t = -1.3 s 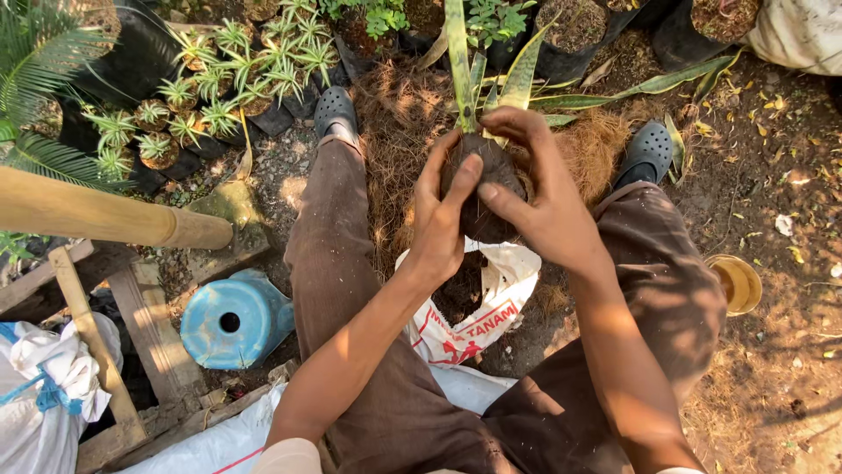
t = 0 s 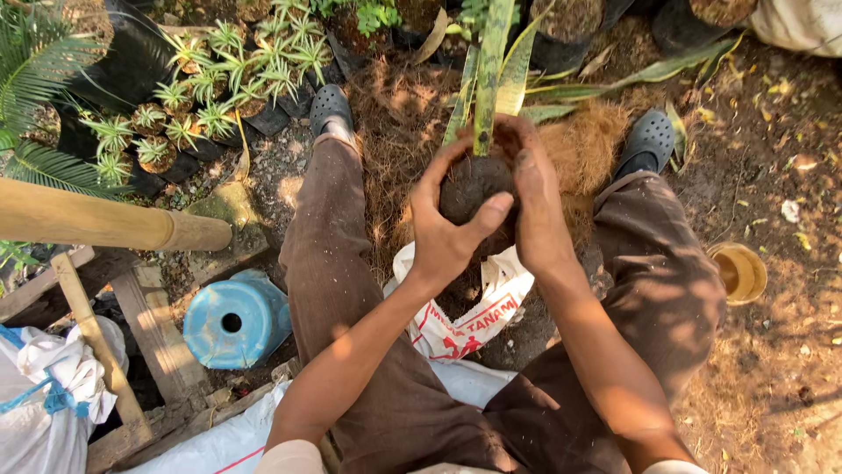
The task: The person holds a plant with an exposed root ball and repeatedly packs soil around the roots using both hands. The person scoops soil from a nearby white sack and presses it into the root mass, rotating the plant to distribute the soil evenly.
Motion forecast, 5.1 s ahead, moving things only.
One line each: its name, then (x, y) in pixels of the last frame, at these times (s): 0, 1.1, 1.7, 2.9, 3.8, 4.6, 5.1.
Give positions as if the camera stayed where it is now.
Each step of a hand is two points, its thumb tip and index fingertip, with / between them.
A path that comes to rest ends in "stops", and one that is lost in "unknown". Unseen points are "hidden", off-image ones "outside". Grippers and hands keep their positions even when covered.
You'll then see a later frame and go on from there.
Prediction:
snake plant with soil root ball: (478, 191) (472, 182) (473, 180) (477, 183) (470, 187) (467, 182) (469, 173)
left hand: (503, 205)/(481, 146) (497, 200)/(470, 130) (480, 178)/(470, 132) (487, 188)/(471, 137) (439, 160)/(450, 137) (446, 158)/(449, 127) (471, 178)/(448, 125)
right hand: (528, 159)/(494, 116) (498, 171)/(480, 130) (501, 174)/(487, 130) (501, 177)/(490, 131) (458, 203)/(474, 129) (457, 208)/(478, 121) (481, 189)/(486, 120)

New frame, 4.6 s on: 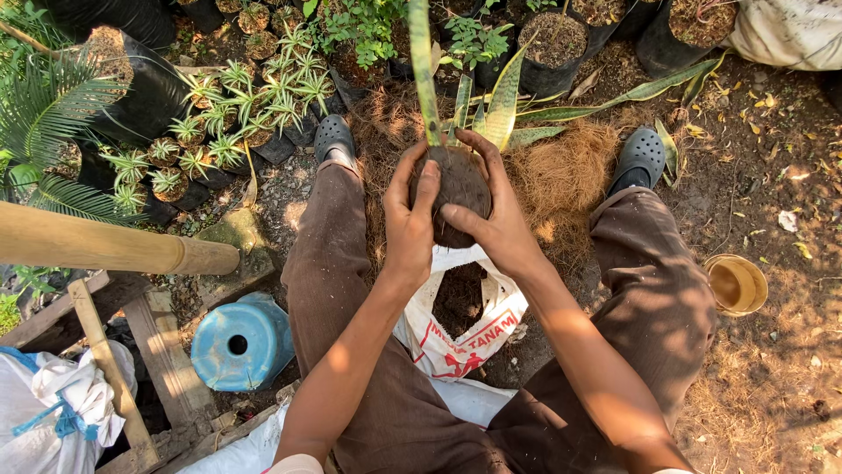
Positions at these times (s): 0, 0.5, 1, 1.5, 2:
left hand: (433, 167)/(436, 139) (455, 183)/(434, 137) (459, 185)/(431, 129) (428, 169)/(420, 128) (448, 192)/(428, 139)
right hand: (444, 212)/(462, 132) (463, 192)/(469, 130) (474, 188)/(466, 132) (471, 203)/(462, 134) (479, 193)/(459, 139)

